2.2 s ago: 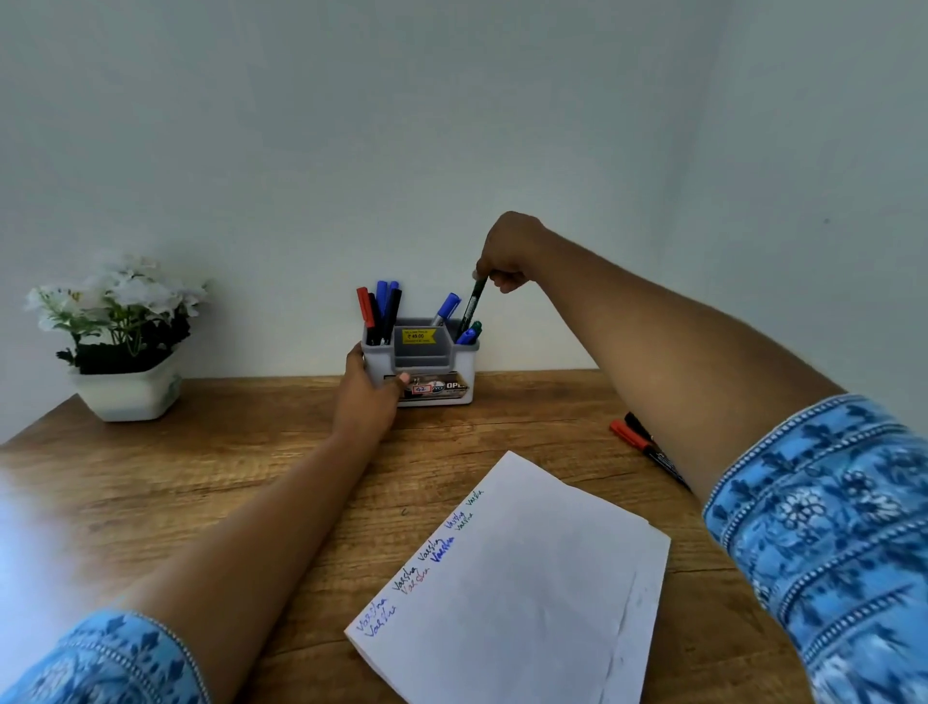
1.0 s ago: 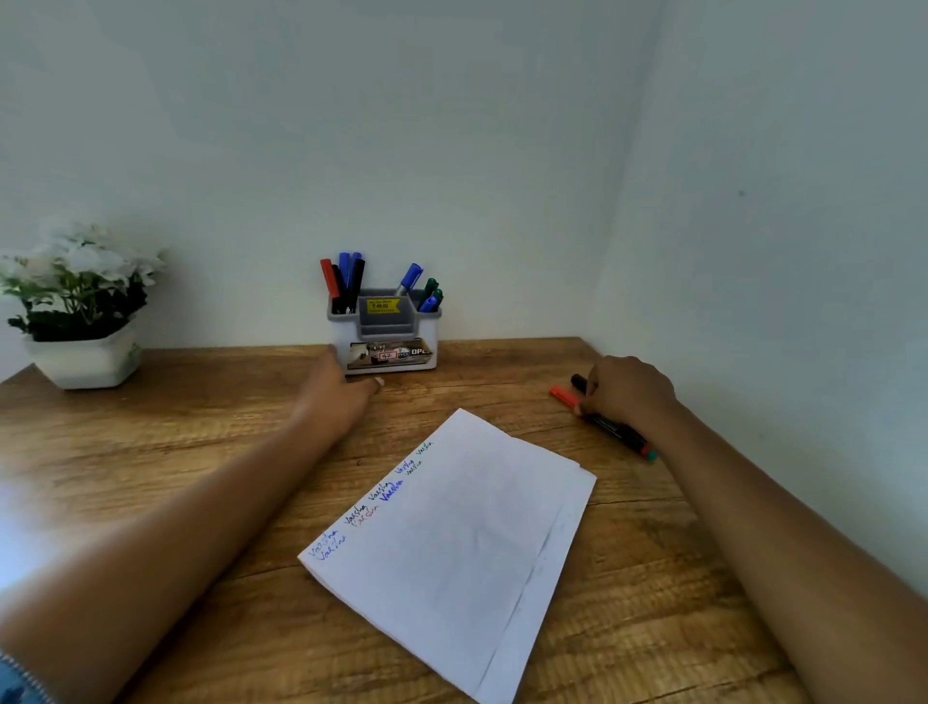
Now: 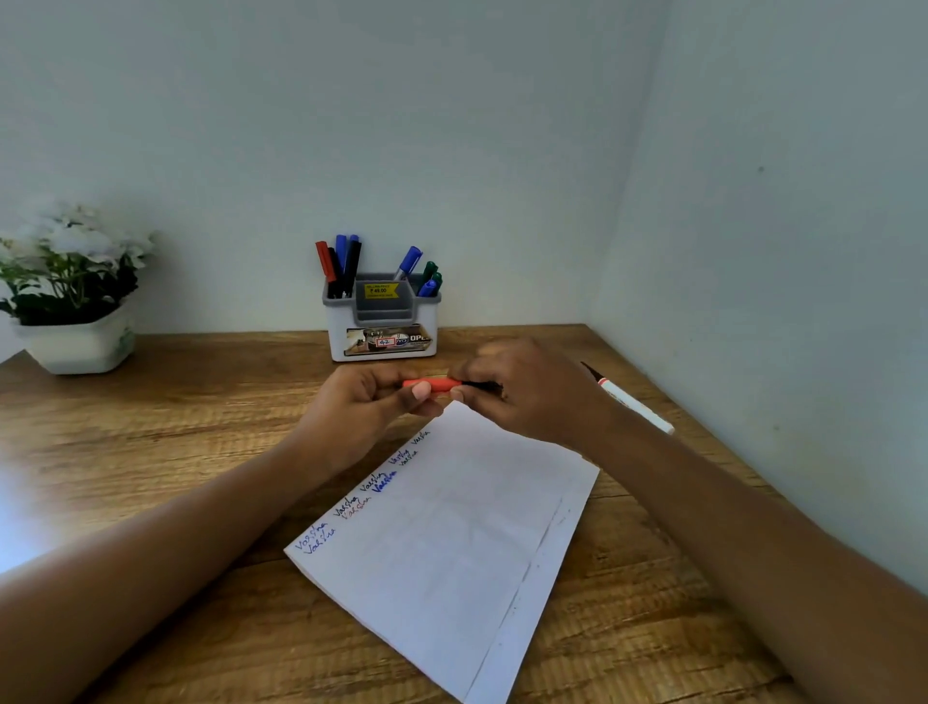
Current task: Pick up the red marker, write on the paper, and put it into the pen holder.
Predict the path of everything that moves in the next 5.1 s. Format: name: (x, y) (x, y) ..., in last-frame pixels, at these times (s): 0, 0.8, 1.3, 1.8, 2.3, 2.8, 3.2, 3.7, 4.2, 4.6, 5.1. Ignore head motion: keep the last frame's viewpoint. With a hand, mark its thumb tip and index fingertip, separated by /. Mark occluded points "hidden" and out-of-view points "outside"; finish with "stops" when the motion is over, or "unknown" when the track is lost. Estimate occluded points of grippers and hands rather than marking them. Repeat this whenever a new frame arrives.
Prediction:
red marker with black barrel: (486, 386) (493, 310) (492, 397) (485, 401) (487, 396) (489, 392) (492, 391) (492, 388) (506, 377) (510, 351) (472, 365)
red marker cap: (432, 385) (404, 509) (404, 512) (405, 512) (405, 511) (404, 512) (404, 511) (404, 511) (403, 510) (397, 458) (373, 401)
left hand: (428, 387)/(444, 384) (394, 511)/(418, 482) (391, 518)/(421, 485) (392, 517)/(418, 484) (391, 518)/(416, 484) (391, 517)/(417, 484) (391, 517)/(414, 487) (390, 517)/(417, 483) (389, 520)/(418, 483) (388, 471)/(405, 443) (373, 414)/(391, 406)
right hand: (457, 386)/(451, 384) (482, 361)/(461, 336) (448, 430)/(449, 422) (442, 432)/(447, 429) (445, 426)/(445, 426) (447, 420)/(454, 421) (448, 417)/(456, 422) (450, 412)/(456, 416) (463, 395)/(467, 398) (459, 362)/(454, 352) (455, 359)/(440, 367)

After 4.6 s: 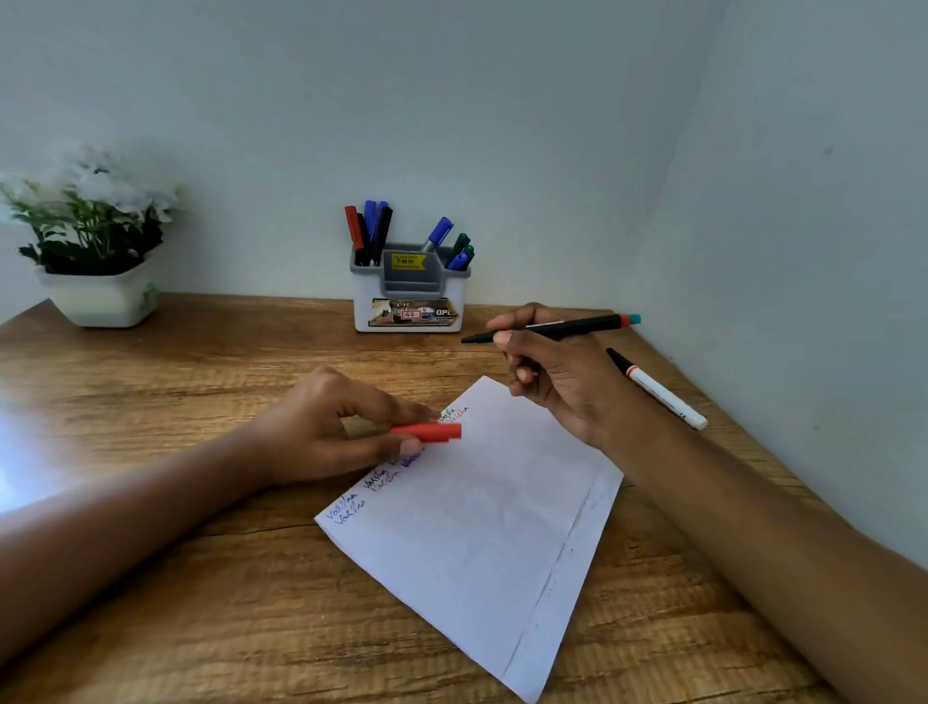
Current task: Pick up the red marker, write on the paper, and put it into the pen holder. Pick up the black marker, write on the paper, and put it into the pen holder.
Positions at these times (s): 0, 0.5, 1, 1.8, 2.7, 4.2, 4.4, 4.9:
red marker with black barrel: (552, 329) (513, 342) (481, 340) (526, 211) (463, 238) stops
red marker cap: (428, 433) (406, 372) (419, 363) hidden (473, 220) stops
black marker with white barrel: (657, 389) (657, 389) (657, 389) (657, 389) (657, 389) (497, 397) (491, 393) (502, 382)
black marker cap: (619, 360) (619, 360) (619, 360) (619, 360) (619, 360) (454, 398) (448, 392) (453, 380)
left hand: (419, 444)/(434, 418) (407, 386)/(422, 379) (405, 377)/(421, 384) (403, 299)/(341, 253) (396, 298)/(348, 251) (451, 393)/(467, 379) (449, 390)/(459, 374) (452, 391)/(454, 366)
right hand: (493, 339)/(490, 327) (491, 335)/(476, 342) (445, 334)/(456, 344) (529, 212)/(522, 222) (487, 199)/(490, 196) (477, 408)/(474, 386) (473, 403)/(475, 390) (472, 389)/(481, 381)

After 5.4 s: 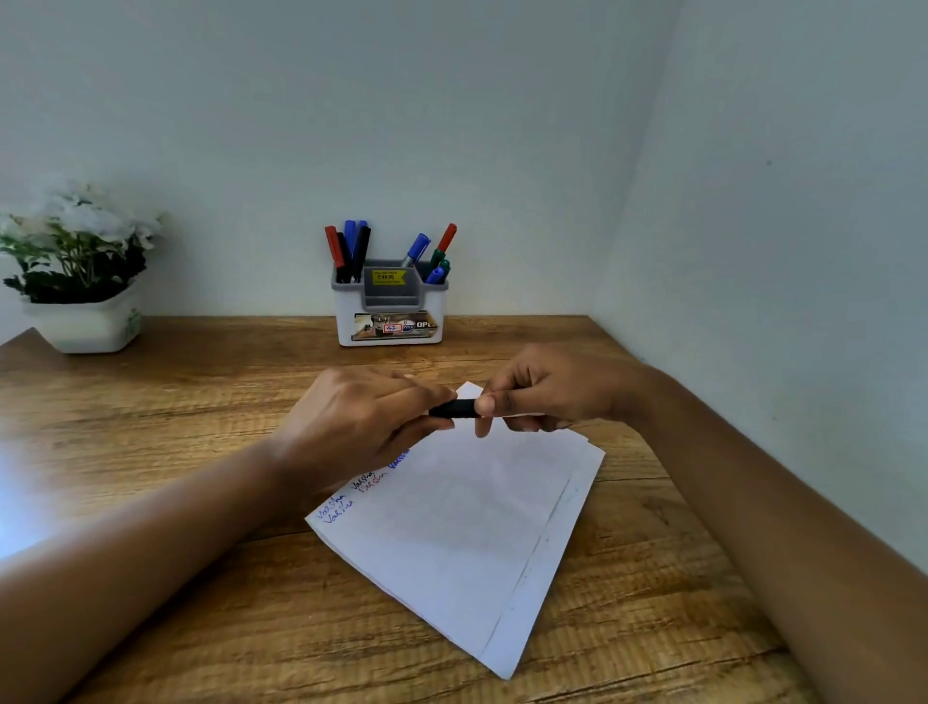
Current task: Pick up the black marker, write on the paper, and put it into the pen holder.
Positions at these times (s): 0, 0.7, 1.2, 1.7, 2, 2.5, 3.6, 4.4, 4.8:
black marker with white barrel: (496, 406) (497, 367) (615, 308) (515, 356) (533, 310) (510, 367) stops
black marker cap: (454, 409) (450, 372) (288, 313) (384, 354) (429, 418) (441, 459) stops
left hand: (447, 420)/(452, 391) (448, 378)/(447, 368) (290, 315)/(293, 319) (378, 352)/(392, 358) (430, 425)/(446, 411) (445, 472)/(466, 445) (441, 464)/(467, 441) stops
right hand: (470, 400)/(475, 428) (464, 384)/(481, 372) (573, 306)/(577, 308) (500, 329)/(487, 308) (498, 329)/(495, 319) (467, 387)/(468, 384) (472, 390)/(479, 392) (473, 382)/(482, 384) (474, 381)/(481, 383)

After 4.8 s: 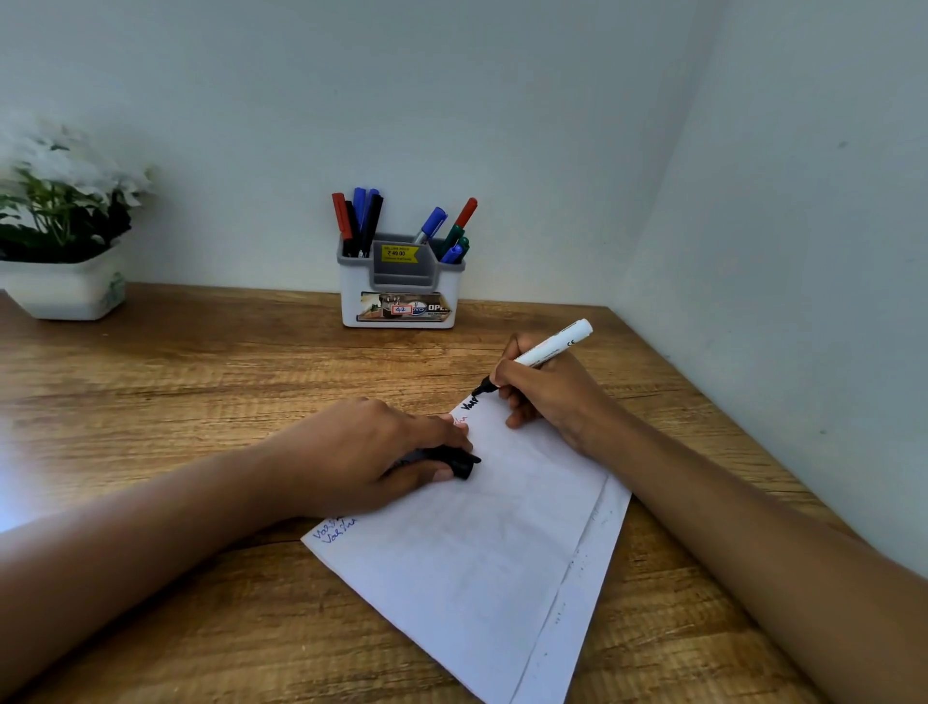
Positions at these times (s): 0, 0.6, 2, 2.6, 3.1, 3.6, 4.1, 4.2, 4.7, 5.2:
black marker with white barrel: (535, 356) (540, 353) (526, 326) (490, 330) (496, 319) (545, 224) (474, 199) (472, 203) (470, 179) (447, 233)
black marker cap: (454, 460) (454, 460) (413, 363) (418, 366) (426, 361) hidden hidden hidden hidden hidden
left hand: (457, 471)/(482, 442) (461, 470)/(487, 438) (408, 364)/(429, 360) (423, 358)/(423, 387) (409, 361)/(433, 364) (384, 304)/(328, 254) (387, 293)/(341, 246) stops
right hand: (492, 373)/(499, 376) (497, 370)/(505, 374) (490, 332)/(475, 325) (456, 343)/(447, 338) (459, 330)/(457, 333) (554, 216)/(553, 249) (480, 190)/(469, 184) (474, 184)/(457, 192) (472, 134)/(467, 137) (457, 205)/(443, 199)

